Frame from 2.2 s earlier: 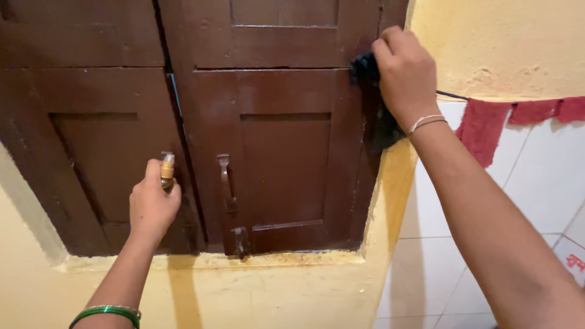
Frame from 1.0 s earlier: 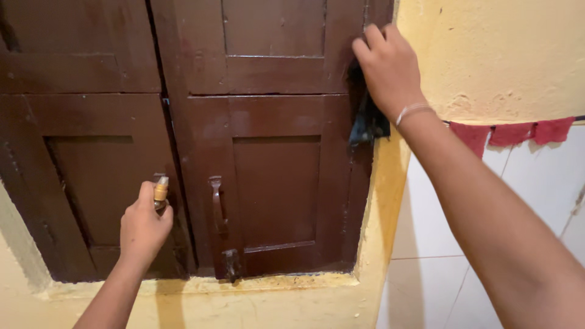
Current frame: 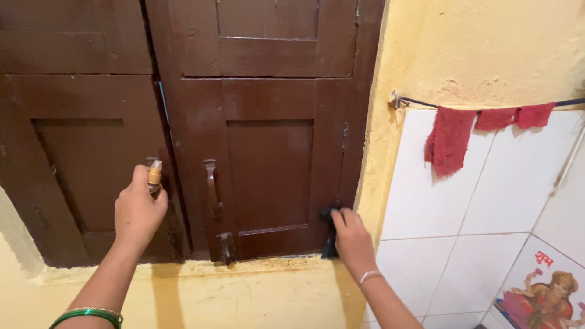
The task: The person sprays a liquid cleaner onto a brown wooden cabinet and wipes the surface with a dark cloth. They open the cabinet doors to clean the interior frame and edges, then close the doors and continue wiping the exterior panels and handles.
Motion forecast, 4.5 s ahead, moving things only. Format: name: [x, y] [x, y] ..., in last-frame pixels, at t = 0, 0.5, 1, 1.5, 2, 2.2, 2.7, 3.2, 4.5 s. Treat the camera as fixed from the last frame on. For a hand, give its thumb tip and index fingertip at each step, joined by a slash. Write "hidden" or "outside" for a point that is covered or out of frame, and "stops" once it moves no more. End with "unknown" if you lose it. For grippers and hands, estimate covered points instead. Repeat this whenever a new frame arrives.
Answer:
small spray bottle with gold collar: [154, 180] [156, 178] [159, 183] [161, 182] [163, 184] [164, 194] [208, 226] [208, 222] outside
dark cloth: [330, 228] [323, 258] [322, 259] [287, 259] [309, 254] [303, 254] [300, 258] [288, 259] [238, 299]
small brown wooden door with handle: [267, 170] [267, 170] [267, 170] [267, 170] [267, 170] [267, 170] [267, 170] [263, 172] [324, 218]
left hand: [162, 191]/[148, 178] [163, 189]/[151, 179] [165, 193]/[153, 179] [165, 192]/[154, 180] [164, 193]/[154, 180] [169, 201]/[160, 186] [209, 233]/[205, 217] [215, 230]/[210, 210] outside
right hand: [343, 231]/[334, 213] [329, 253]/[328, 248] [326, 259]/[324, 253] [291, 270]/[288, 260] [308, 267]/[307, 256] [298, 270]/[297, 259] [302, 274]/[298, 264] [297, 281]/[290, 270] [240, 317]/[238, 294]

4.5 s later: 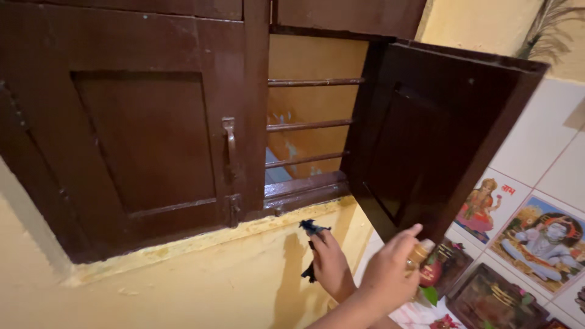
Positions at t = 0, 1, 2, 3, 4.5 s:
small spray bottle with gold collar: [417, 258] [461, 217] [295, 211] [319, 187] [253, 247]
dark cloth: [312, 241] [373, 230] [336, 221] [356, 215] [326, 203]
small brown wooden door with handle: [430, 151] [455, 138] [446, 140] stops
left hand: [416, 270]/[416, 240] [456, 231]/[459, 212] [301, 222]/[291, 198] [321, 196]/[322, 177] [263, 255]/[255, 228]
right hand: [317, 254]/[311, 237] [371, 248]/[367, 236] [340, 220]/[336, 204] [360, 216]/[352, 201] [338, 224]/[325, 206]

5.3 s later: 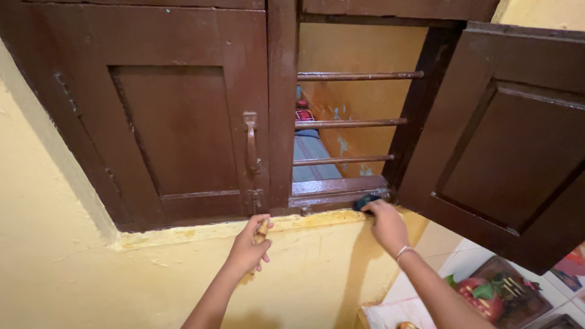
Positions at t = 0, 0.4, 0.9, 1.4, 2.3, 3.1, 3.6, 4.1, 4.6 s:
small spray bottle with gold collar: [259, 239] [257, 240] [260, 242] [262, 247] [256, 249] [249, 247] [246, 246] [255, 242] [257, 252]
dark cloth: [366, 204] [313, 217] [376, 203] [319, 230] [293, 262] hidden hidden [285, 250] [320, 214]
left hand: [269, 243]/[267, 217] [267, 245]/[268, 220] [268, 249]/[271, 223] [269, 255]/[273, 228] [266, 254]/[268, 230] [256, 256]/[258, 232] [262, 250]/[265, 231] [263, 250]/[270, 229] [268, 250]/[272, 227]
right hand: [377, 221]/[364, 209] [324, 237]/[308, 225] [384, 222]/[373, 208] [333, 231]/[319, 216] [269, 230]/[269, 226] [261, 224]/[257, 220] [268, 217]/[267, 211] [286, 233]/[280, 226] [321, 237]/[314, 220]

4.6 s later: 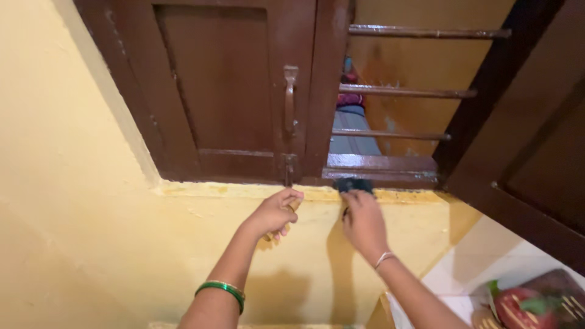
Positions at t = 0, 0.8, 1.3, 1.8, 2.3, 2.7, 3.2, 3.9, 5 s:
small spray bottle with gold collar: [283, 218] [170, 190] [147, 197] [149, 201] [148, 196] [137, 169] [139, 168] [140, 170] [280, 100]
dark cloth: [353, 189] [235, 186] [201, 201] [191, 187] [203, 193] [186, 202] outside [175, 70] hidden
left hand: [294, 218]/[301, 196] [178, 196]/[175, 168] [155, 203]/[155, 175] [155, 208]/[156, 178] [155, 203]/[153, 173] [145, 173]/[137, 145] [147, 175]/[140, 145] [151, 177]/[141, 146] [296, 105]/[280, 83]
right hand: [350, 214]/[345, 195] [229, 213]/[222, 187] [210, 214]/[199, 188] [186, 213]/[179, 188] [207, 204]/[197, 184] [170, 194]/[165, 186] outside [192, 109]/[170, 80] unknown

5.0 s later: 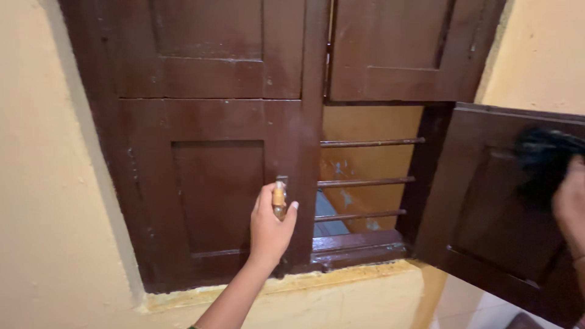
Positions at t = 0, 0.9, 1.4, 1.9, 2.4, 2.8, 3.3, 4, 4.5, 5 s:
small spray bottle with gold collar: [279, 202] [273, 205] [257, 213] [259, 219] [292, 179] [308, 101] [303, 78] [271, 110] [270, 112] [263, 111]
dark cloth: hidden hidden [326, 202] [308, 198] [325, 244] [316, 241] [308, 232] [306, 166] [313, 106] [313, 23]
small brown wooden door with handle: hidden hidden [384, 188] [384, 183] [405, 184] [401, 184] [389, 179] [379, 151] stops
left hand: [293, 204]/[278, 189] [289, 205]/[274, 194] [274, 214]/[262, 201] [272, 215]/[256, 198] [301, 182]/[290, 155] [317, 107]/[310, 78] [311, 84]/[303, 57] [284, 116]/[273, 89] [281, 114]/[272, 92] [274, 99]/[273, 94]

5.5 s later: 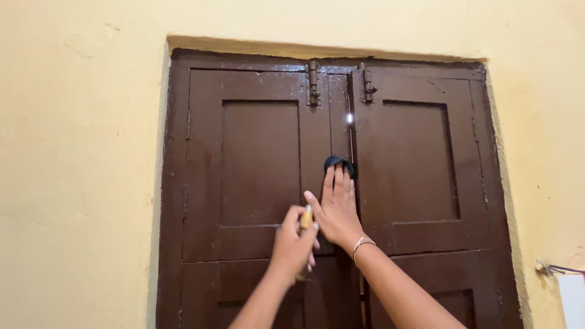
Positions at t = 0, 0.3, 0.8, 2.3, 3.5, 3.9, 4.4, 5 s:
small spray bottle with gold collar: [304, 230] [281, 167] [275, 162] [284, 160] [277, 163] [267, 164] stops
dark cloth: [339, 168] [338, 168] [338, 167] [296, 75] [287, 58] [385, 62] [405, 65] [423, 70]
left hand: [314, 222]/[311, 217] [290, 154]/[287, 155] [282, 144]/[283, 148] [291, 147]/[291, 149] [284, 141]/[284, 143] [273, 141]/[278, 144] [269, 141]/[275, 145] [270, 141]/[273, 145]
right hand: [308, 196]/[334, 165] [308, 200]/[334, 166] [305, 190]/[333, 162] [286, 77]/[278, 58] [301, 62]/[293, 64] [407, 78]/[393, 72] [405, 92]/[405, 71] [449, 85]/[434, 66]

